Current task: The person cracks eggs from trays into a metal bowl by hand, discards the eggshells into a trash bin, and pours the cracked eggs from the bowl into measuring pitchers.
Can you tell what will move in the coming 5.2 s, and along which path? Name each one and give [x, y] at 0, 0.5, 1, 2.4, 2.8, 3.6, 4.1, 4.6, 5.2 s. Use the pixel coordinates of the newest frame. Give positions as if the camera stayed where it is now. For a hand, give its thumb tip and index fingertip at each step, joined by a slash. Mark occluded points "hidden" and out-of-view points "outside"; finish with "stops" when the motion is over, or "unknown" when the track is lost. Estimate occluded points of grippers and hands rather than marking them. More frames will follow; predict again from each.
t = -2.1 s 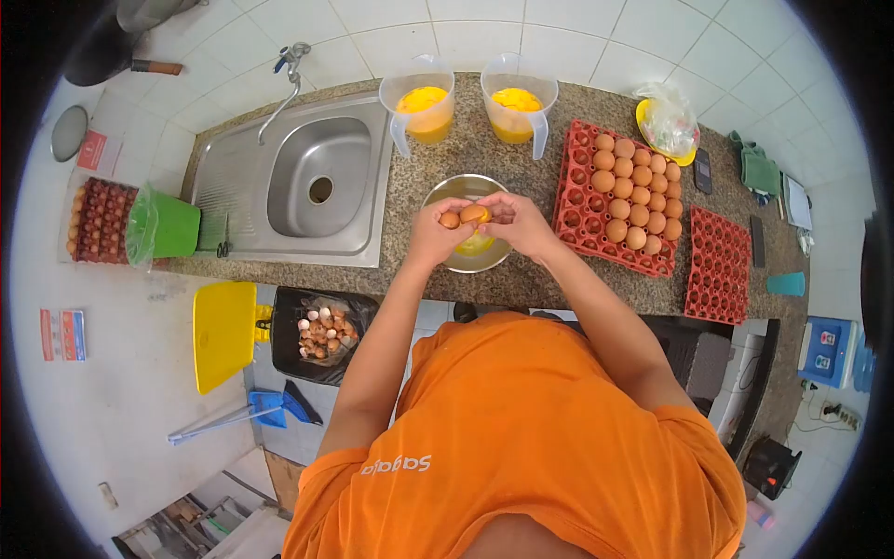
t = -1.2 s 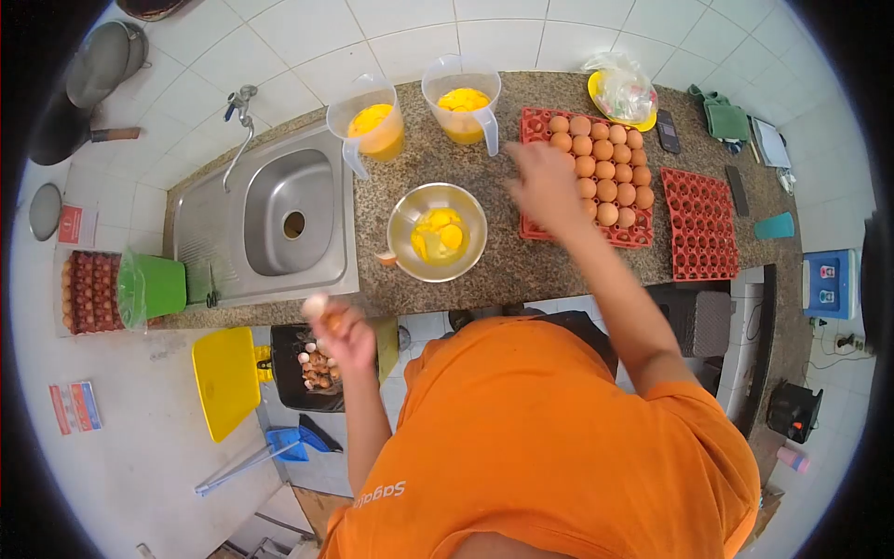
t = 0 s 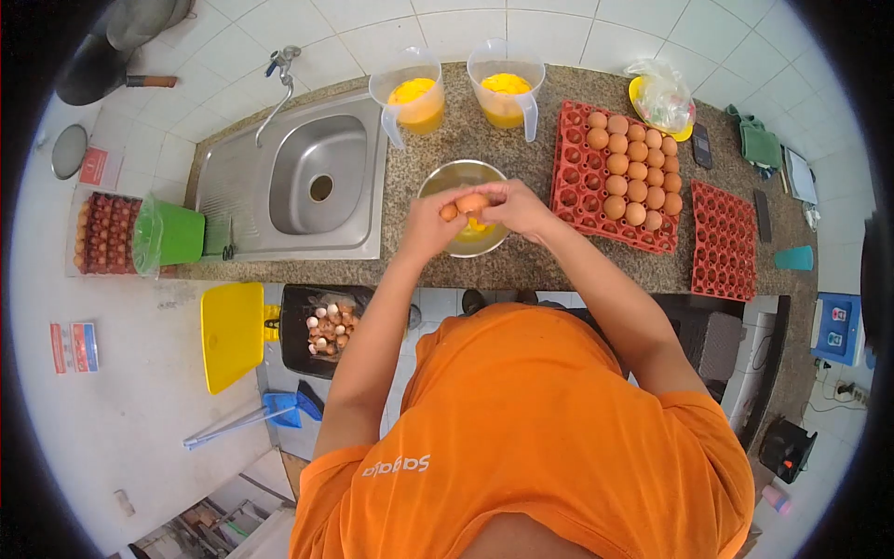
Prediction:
brown egg: [448, 211] [428, 198] [320, 315] [444, 211] [450, 216] [450, 228] [438, 231] [424, 234] [430, 223]
brown egg: [472, 203] [461, 173] [300, 296] hidden hidden hidden hidden hidden hidden
brown egg: [596, 138] [596, 138] [596, 138] [571, 130] [473, 208] [454, 195] hidden hidden hidden
brown egg: [596, 122] [596, 122] [596, 122] [596, 122] [596, 122] [596, 122] [537, 149] [445, 199] [446, 217]
left hand: [464, 215]/[469, 191] [450, 188]/[451, 174] [300, 303]/[310, 288] [417, 192]/[448, 191] [473, 219]/[469, 193] [444, 202]/[455, 198] [301, 335]/[313, 332] [409, 212]/[420, 205] [447, 231]/[434, 193]
right hand: [480, 216]/[468, 196] [477, 188]/[469, 158] [383, 219]/[379, 212] [566, 133]/[574, 122] [477, 207]/[474, 201] [467, 213]/[462, 176] [591, 119]/[588, 112] [460, 201]/[461, 179] [455, 203]/[447, 197]

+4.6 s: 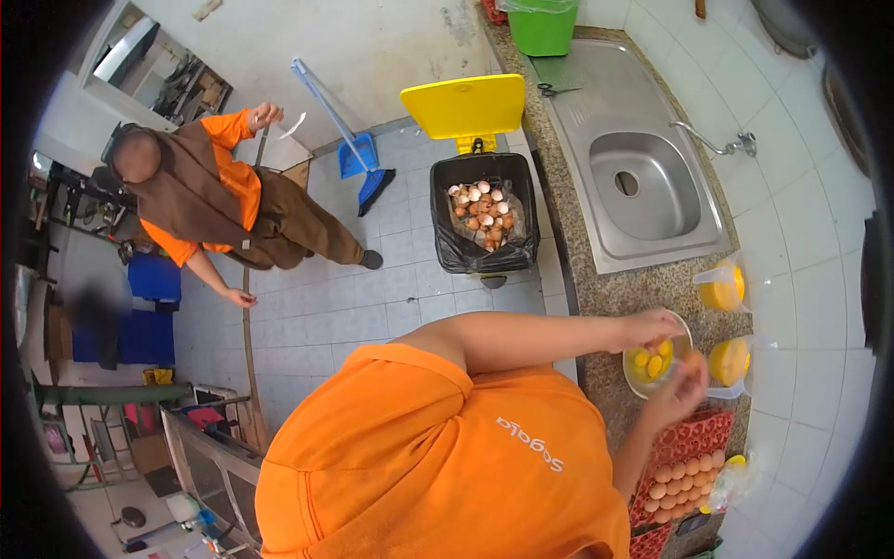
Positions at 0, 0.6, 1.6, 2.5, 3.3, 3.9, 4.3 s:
brown egg: [655, 341] [655, 336] hidden hidden [668, 358] hidden hidden
brown egg: [693, 363] [666, 357] hidden hidden hidden hidden hidden
brown egg: [651, 504] [651, 504] [651, 504] [683, 425] [680, 384] [689, 384] [667, 376]
left hand: [677, 329]/[676, 331] [651, 353]/[677, 335] [662, 360]/[694, 365] [676, 385]/[679, 381] [662, 364]/[696, 355] [675, 358]/[701, 381] [663, 366]/[688, 365]
right hand: [683, 368]/[696, 362] [676, 359]/[676, 347] [671, 373]/[679, 372] [670, 433]/[690, 419] [667, 370]/[680, 361] [680, 384]/[689, 382] [677, 373]/[681, 378]

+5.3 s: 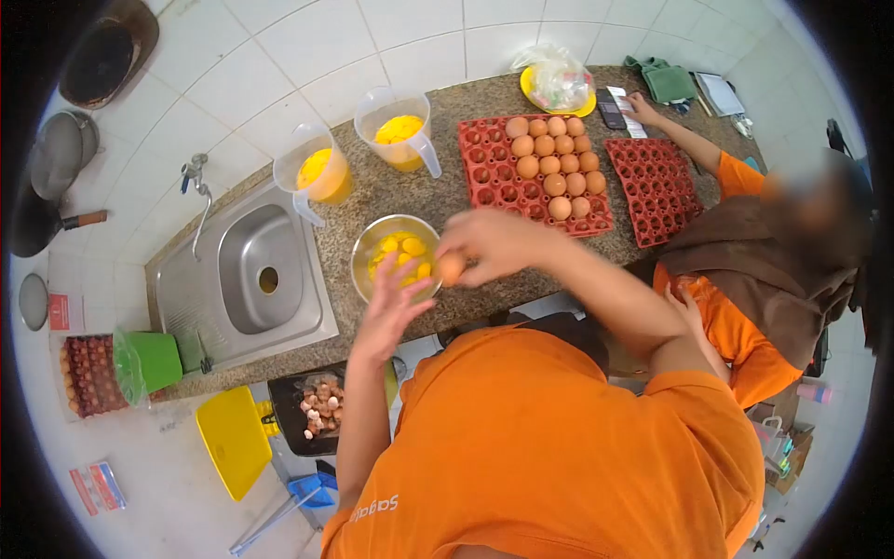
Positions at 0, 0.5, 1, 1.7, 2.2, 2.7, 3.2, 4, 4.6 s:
brown egg: [450, 266] [403, 265] [403, 259] hidden hidden hidden hidden hidden hidden
brown egg: [527, 166] [527, 166] [527, 166] [527, 165] [422, 271] [407, 246] [438, 236] [490, 221] [523, 214]
left hand: [395, 291]/[389, 265] [390, 253]/[401, 237] [398, 271]/[397, 233] [289, 384]/[289, 379] [402, 270]/[407, 253] [388, 260]/[388, 246] [389, 278]/[385, 233] [286, 390]/[289, 383] [402, 262]/[405, 258]
right hand: [469, 272]/[448, 250] [406, 267]/[400, 244] [411, 264]/[401, 250] [531, 163]/[528, 153] [433, 276]/[416, 251] [405, 262]/[396, 237] [404, 259]/[393, 247] [460, 230]/[460, 224] [498, 214]/[500, 211]

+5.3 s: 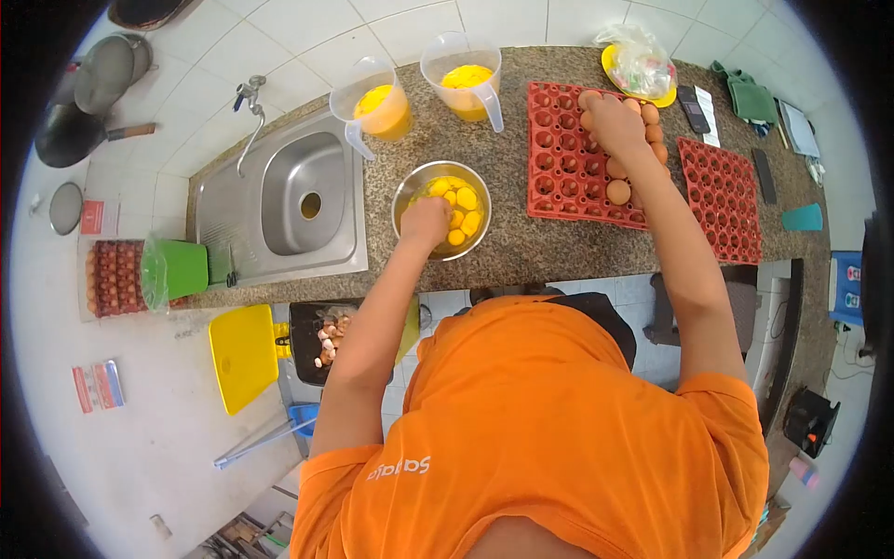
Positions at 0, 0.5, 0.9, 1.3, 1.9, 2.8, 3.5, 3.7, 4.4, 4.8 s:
brown egg: hidden hidden [536, 166] [441, 200] [444, 198] [462, 205] [503, 155] [496, 161] [465, 190] [451, 203]
brown egg: [590, 120] [595, 112] [505, 173] [416, 225] [430, 205] [439, 208] [371, 228] [294, 316] hidden hidden
pale brown egg: [588, 99] [588, 99] [588, 99] [588, 99] [588, 99] [588, 99] [588, 99] [588, 100] [433, 225] [433, 219]
left hand: [441, 215]/[441, 216] [329, 269]/[327, 270] [336, 301]/[326, 293] [404, 216]/[419, 206] [440, 222]/[435, 191] [435, 219]/[453, 182] [351, 245]/[363, 220] [294, 326]/[291, 304] [421, 206]/[439, 203] [414, 201]/[432, 193]
right hand: [600, 126]/[591, 107] [594, 120]/[604, 102] [510, 190]/[518, 169] [431, 216]/[423, 193] [441, 205]/[434, 178] [452, 212]/[443, 192] [487, 150]/[490, 135] [584, 95]/[581, 93] [466, 199]/[467, 181] [449, 210]/[450, 186]

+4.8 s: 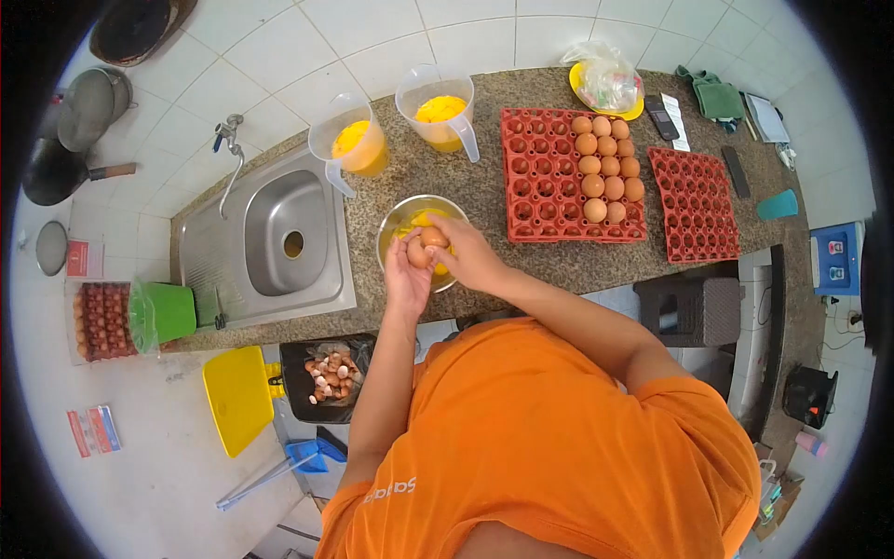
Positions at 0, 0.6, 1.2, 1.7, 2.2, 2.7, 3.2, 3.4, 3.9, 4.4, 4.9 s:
brown egg: [434, 238] [441, 243] hidden hidden [463, 227] [451, 230] [445, 222] [444, 231] [448, 235] [453, 241] [444, 231]
pale brown egg: [418, 253] [421, 246] [418, 225] hidden hidden hidden hidden hidden hidden hidden hidden
brown egg: [595, 210] [595, 210] [595, 210] [593, 210] [424, 254] [420, 241] [419, 226] [408, 231] hidden hidden hidden
brown egg: [616, 212] [616, 212] [616, 212] [616, 212] [616, 212] [616, 212] [616, 212] [616, 212] [616, 209] [415, 253] [409, 247]
left hand: [398, 238]/[415, 228] [429, 259]/[432, 212] [425, 232]/[423, 203] [299, 339]/[300, 330] [411, 242]/[425, 234] [429, 251]/[420, 224] [406, 249]/[416, 205] [410, 246]/[411, 216] [308, 341]/[294, 335] [404, 237]/[419, 230] [420, 250]/[412, 230]
right hand: [434, 245]/[432, 221] [431, 253]/[414, 235] [444, 229]/[443, 208] [599, 211]/[590, 192] [456, 242]/[454, 210] [437, 242]/[431, 221] [431, 226]/[425, 214] [429, 235]/[431, 229] [610, 211]/[629, 216] [439, 256]/[444, 225] [423, 243]/[422, 229]

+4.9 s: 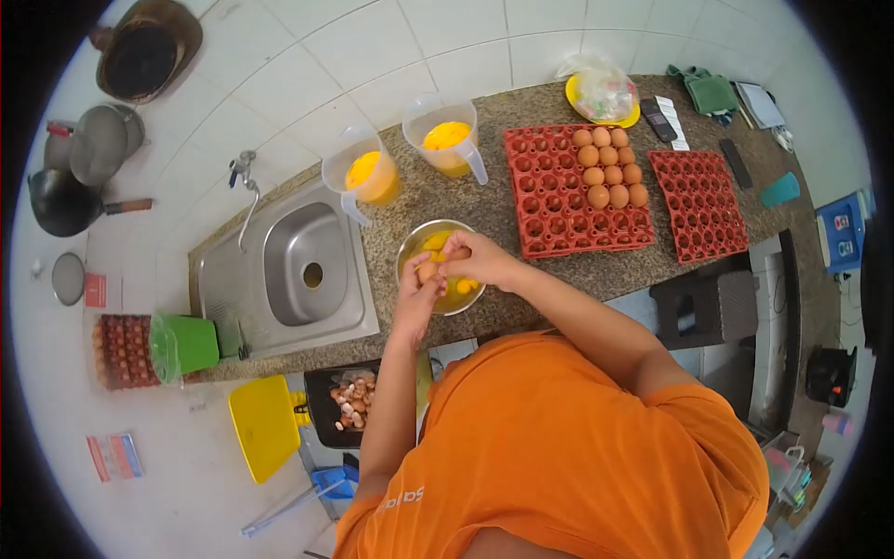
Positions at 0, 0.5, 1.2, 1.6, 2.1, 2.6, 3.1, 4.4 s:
brown egg: [460, 253] [466, 266] [475, 244] [480, 251] [488, 261] [450, 264] [461, 260] hidden
brown egg: [427, 271] [445, 270] [429, 262] hidden hidden hidden hidden hidden
brown egg: [598, 196] [598, 196] [598, 196] [596, 196] [462, 291] [438, 283] [447, 272] hidden
left hand: [438, 273]/[429, 255] [448, 278]/[449, 239] [430, 282]/[427, 248] [316, 388]/[319, 387] [454, 272]/[468, 264] [431, 271]/[437, 257] [449, 289]/[444, 244] [399, 324]/[396, 305]
right hand: [441, 266]/[439, 253] [453, 275]/[444, 260] [458, 250]/[458, 240] [597, 193]/[594, 188] [474, 273]/[468, 254] [450, 272]/[443, 250] [454, 271]/[437, 264] [595, 185]/[585, 163]

